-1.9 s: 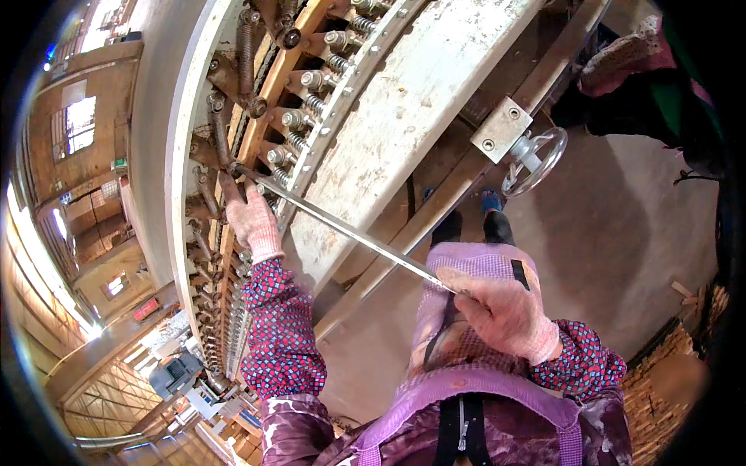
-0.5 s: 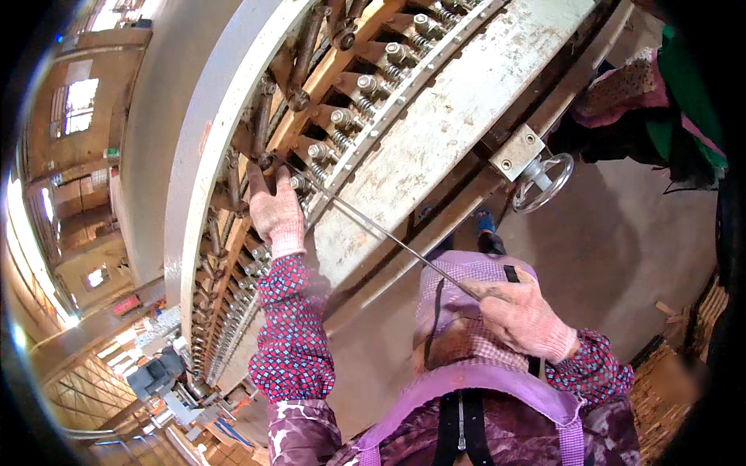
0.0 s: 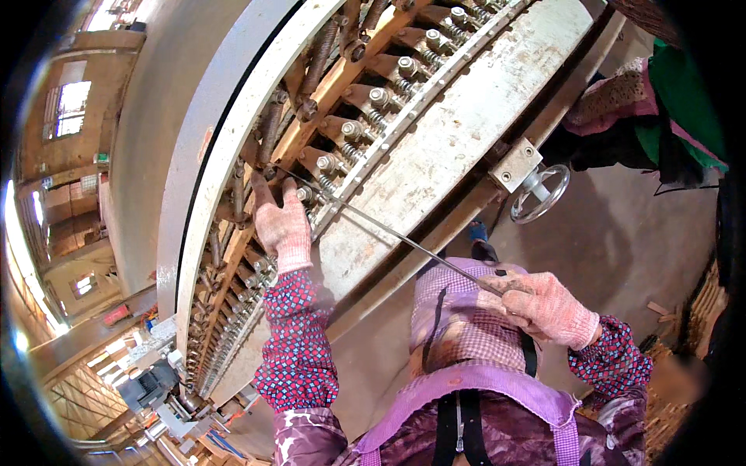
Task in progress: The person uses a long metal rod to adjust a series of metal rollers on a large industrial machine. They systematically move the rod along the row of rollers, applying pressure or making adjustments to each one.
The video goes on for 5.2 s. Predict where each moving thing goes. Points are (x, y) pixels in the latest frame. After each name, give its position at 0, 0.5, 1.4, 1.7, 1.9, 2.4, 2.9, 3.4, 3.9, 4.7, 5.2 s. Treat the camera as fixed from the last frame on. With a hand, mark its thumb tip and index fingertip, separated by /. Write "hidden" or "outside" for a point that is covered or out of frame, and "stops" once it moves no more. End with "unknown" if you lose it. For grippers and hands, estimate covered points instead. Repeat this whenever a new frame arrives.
left hand: (287, 181)/(253, 171) (287, 180)/(252, 176) (282, 172)/(254, 170) (271, 165)/(253, 173) (268, 166)/(255, 175) (269, 165)/(253, 184) (265, 166)/(252, 185) (272, 168)/(260, 185) (274, 165)/(259, 171) (295, 158)/(282, 171) (294, 157)/(289, 164)
right hand: (502, 313)/(485, 291) (498, 311)/(489, 304) (484, 288)/(474, 256) (490, 290)/(482, 261) (491, 292)/(483, 264) (493, 287)/(481, 255) (476, 293)/(470, 262) (497, 283)/(485, 250) (466, 296)/(457, 269) (455, 312)/(453, 290) (460, 321)/(455, 295)

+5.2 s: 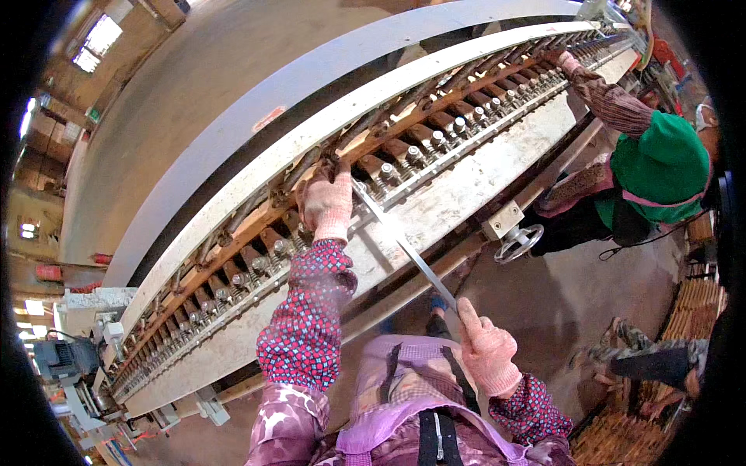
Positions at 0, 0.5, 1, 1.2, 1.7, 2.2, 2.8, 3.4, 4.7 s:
left hand: (343, 163)/(326, 173) (348, 170)/(321, 174) (354, 169)/(329, 173) (352, 169)/(335, 166) (351, 167)/(333, 171) (350, 169)/(338, 182) (359, 170)/(337, 168) (350, 163)/(341, 163) (357, 162)/(348, 173)
right hand: (460, 331)/(463, 300) (474, 331)/(472, 302) (486, 330)/(483, 302) (468, 335)/(467, 309) (481, 330)/(479, 301) (480, 342)/(476, 312) (486, 355)/(484, 326) (479, 354)/(475, 325) (484, 365)/(482, 334)

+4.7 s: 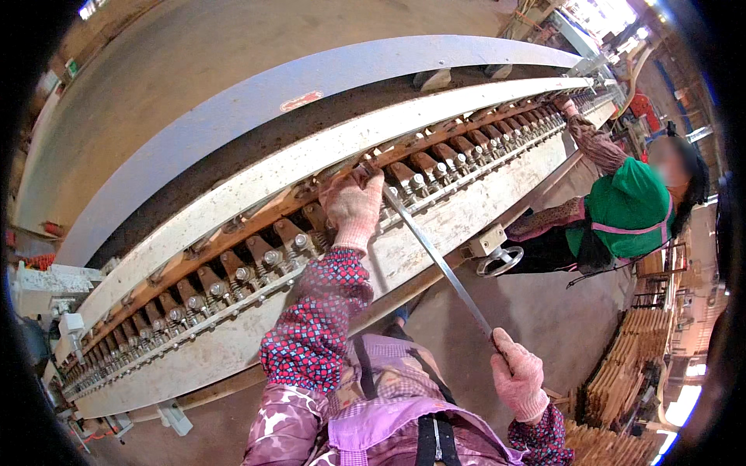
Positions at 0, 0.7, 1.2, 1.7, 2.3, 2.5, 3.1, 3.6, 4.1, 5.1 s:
long flat metal rod: (437, 257) (441, 258) (437, 252) (444, 258) (443, 249) (445, 248) (446, 245) (436, 246) (445, 253) (448, 243)
left hand: (385, 167)/(366, 175) (383, 170)/(369, 171) (363, 168)/(353, 158) (366, 157)/(335, 172) (360, 159)/(343, 171) (369, 162)/(348, 172) (373, 166)/(354, 175) (365, 159)/(346, 165) (370, 170)/(359, 189) (371, 163)/(355, 179)
right hand: (497, 359)/(498, 332) (501, 361)/(501, 335) (509, 356)/(507, 334) (496, 342)/(496, 318) (499, 336)/(500, 307) (507, 334)/(509, 307) (516, 332)/(515, 304) (499, 331)/(497, 306) (508, 338)/(509, 310) (521, 334)/(520, 299)

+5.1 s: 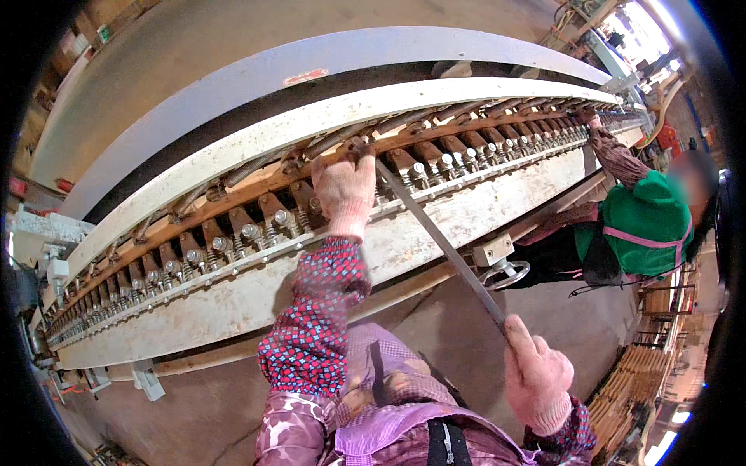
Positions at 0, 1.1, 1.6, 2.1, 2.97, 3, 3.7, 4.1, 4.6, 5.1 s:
long flat metal rod: (441, 241) (440, 245) (447, 249) (432, 262) (425, 249) (428, 247) (434, 232) (442, 248) (440, 251) (444, 233)
left hand: (370, 147)/(355, 163) (369, 153)/(358, 161) (376, 155)/(353, 172) (362, 149)/(344, 165) (371, 149)/(345, 170) (370, 148)/(346, 170) (381, 158)/(363, 182) (380, 161)/(357, 176) (382, 171)/(359, 178) (384, 168)/(361, 178)
right hand: (509, 358)/(514, 318) (505, 357)/(509, 323) (511, 353)/(513, 323) (477, 361)/(483, 332) (480, 342)/(483, 312) (481, 339)/(483, 308) (493, 322)/(493, 288) (508, 353)/(509, 321) (513, 346)/(510, 319) (528, 321)/(523, 299)

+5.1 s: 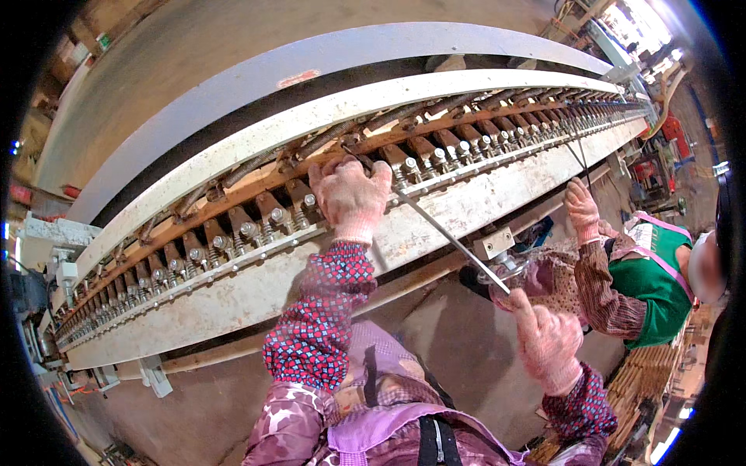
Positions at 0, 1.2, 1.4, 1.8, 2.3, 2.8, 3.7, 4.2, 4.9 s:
long flat metal rod: (438, 227) (431, 227) (436, 233) (446, 226) (440, 229) (464, 215) (431, 252) (418, 246) (397, 245)
left hand: (378, 165)/(357, 175) (373, 163)/(354, 174) (378, 167)/(353, 171) (380, 164)/(356, 176) (377, 165)/(354, 176) (390, 158)/(356, 166) (377, 178)/(340, 170) (372, 172)/(334, 161) (357, 162)/(332, 174)
right hand: (524, 316)/(518, 294) (514, 316)/(506, 284) (520, 330)/(513, 296) (534, 312)/(524, 278) (517, 315)/(512, 282) (538, 277)/(529, 250) (484, 329)/(483, 310) (472, 324)/(474, 300) (439, 325)/(443, 304)

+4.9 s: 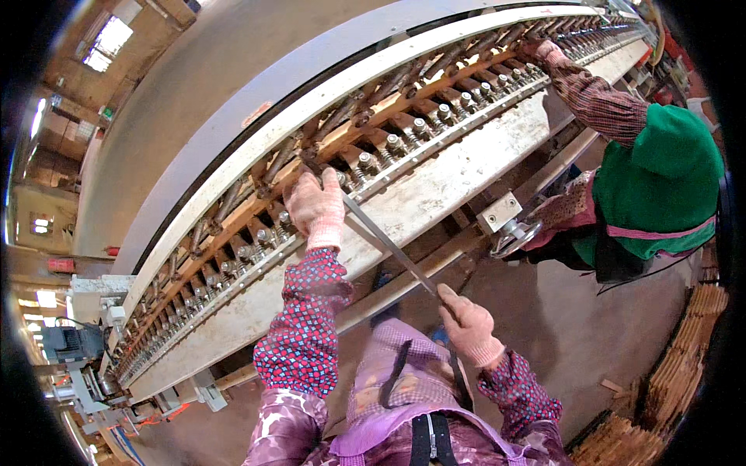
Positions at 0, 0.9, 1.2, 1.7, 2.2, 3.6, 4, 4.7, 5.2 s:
long flat metal rod: (385, 239) (391, 242) (394, 242) (398, 239) (398, 239) (410, 227) (410, 226) (397, 227) (416, 246)
left hand: (330, 170)/(313, 187) (334, 167)/(314, 177) (338, 167)/(317, 177) (334, 164)/(321, 173) (336, 167)/(324, 185) (342, 160)/(338, 177) (341, 158)/(333, 172) (340, 163)/(335, 175) (320, 175)/(308, 182)
right hand: (443, 312)/(443, 290) (450, 325)/(451, 297) (460, 329)/(458, 304) (470, 327)/(466, 293) (474, 333)/(468, 301) (493, 331)/(485, 294) (494, 334)/(486, 294) (476, 325)/(464, 287) (480, 352)/(483, 320)

